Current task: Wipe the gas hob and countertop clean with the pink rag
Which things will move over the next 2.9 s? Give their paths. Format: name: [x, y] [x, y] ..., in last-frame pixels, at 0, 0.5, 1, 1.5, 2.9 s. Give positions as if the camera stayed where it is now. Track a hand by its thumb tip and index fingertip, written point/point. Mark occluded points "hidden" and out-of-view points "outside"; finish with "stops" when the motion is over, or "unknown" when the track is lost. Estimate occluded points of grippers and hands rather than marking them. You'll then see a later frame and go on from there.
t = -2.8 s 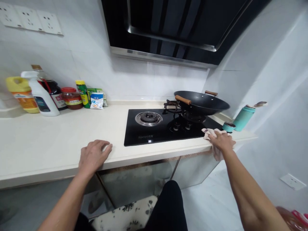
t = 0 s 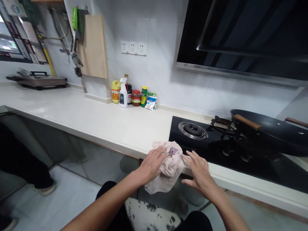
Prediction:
pink rag: [167, 167] [165, 165] [157, 181] [153, 198] [200, 170]
left hand: [161, 165]/[170, 153] [153, 161]/[159, 156] unknown
right hand: [185, 177]/[182, 157] [180, 167]/[178, 164] [163, 180]/[164, 182] [173, 183]/[171, 181] [224, 158]/[218, 158]

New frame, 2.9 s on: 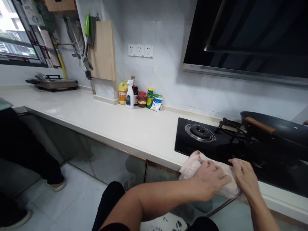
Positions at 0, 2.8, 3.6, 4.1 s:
pink rag: [208, 175] [132, 144] [169, 115] [186, 119]
left hand: [219, 187]/[227, 180] [145, 146]/[142, 136] [178, 114]/[176, 112] [193, 120]/[193, 119]
right hand: [234, 163]/[228, 163] [192, 141]/[192, 143] [182, 147]/[186, 149] [175, 151]/[181, 152]

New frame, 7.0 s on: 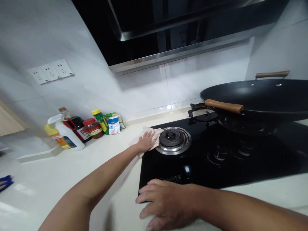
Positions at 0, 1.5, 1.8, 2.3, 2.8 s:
pink rag: [151, 139] [197, 148] [192, 131] [175, 125] [155, 137]
left hand: [156, 139]/[155, 132] [207, 142]/[203, 129] [190, 126]/[186, 118] [170, 126]/[167, 122] [161, 129]/[154, 136]
right hand: outside/[143, 220] outside/[146, 228] [150, 224]/[150, 222] [150, 226]/[144, 210] outside/[144, 211]

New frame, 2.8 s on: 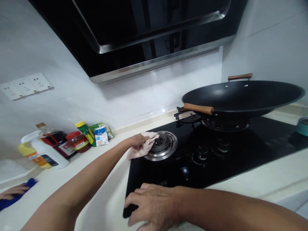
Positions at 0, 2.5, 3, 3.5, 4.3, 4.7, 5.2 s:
pink rag: [143, 145] [172, 128] [148, 137] [122, 148] [129, 157] [136, 142] [138, 186]
left hand: [149, 135]/[142, 144] [178, 126]/[176, 122] unknown

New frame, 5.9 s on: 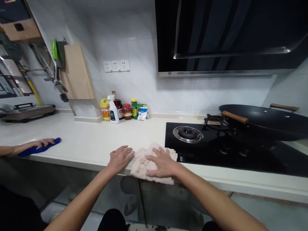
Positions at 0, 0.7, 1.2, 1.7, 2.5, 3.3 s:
pink rag: [153, 165] [213, 155] [136, 162] [187, 166] [178, 151] [172, 161]
left hand: [131, 152]/[132, 150] [129, 149]/[128, 150] [123, 144]/[124, 147] [126, 146]/[125, 147] [126, 146]/[124, 147] [138, 146]/[137, 144]
right hand: [146, 178]/[145, 158] [199, 151]/[202, 145] [126, 173]/[130, 162] [183, 174]/[184, 167] [174, 151]/[177, 146] outside

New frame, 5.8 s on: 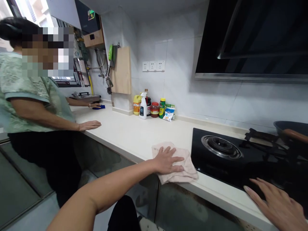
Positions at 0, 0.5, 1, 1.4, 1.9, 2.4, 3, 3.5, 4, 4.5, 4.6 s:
pink rag: [174, 164] [137, 153] [133, 153] [140, 157] [215, 193] [208, 193] [120, 147] [144, 157] [205, 186] [216, 193] [213, 190]
left hand: [184, 170]/[183, 158] [132, 169]/[139, 147] [128, 161]/[135, 146] [139, 165]/[142, 151] [217, 198]/[219, 189] [202, 196]/[210, 191] [120, 154]/[124, 144] [141, 164]/[146, 154] [214, 191]/[214, 184] [202, 188]/[211, 180] [187, 166]/[191, 161]

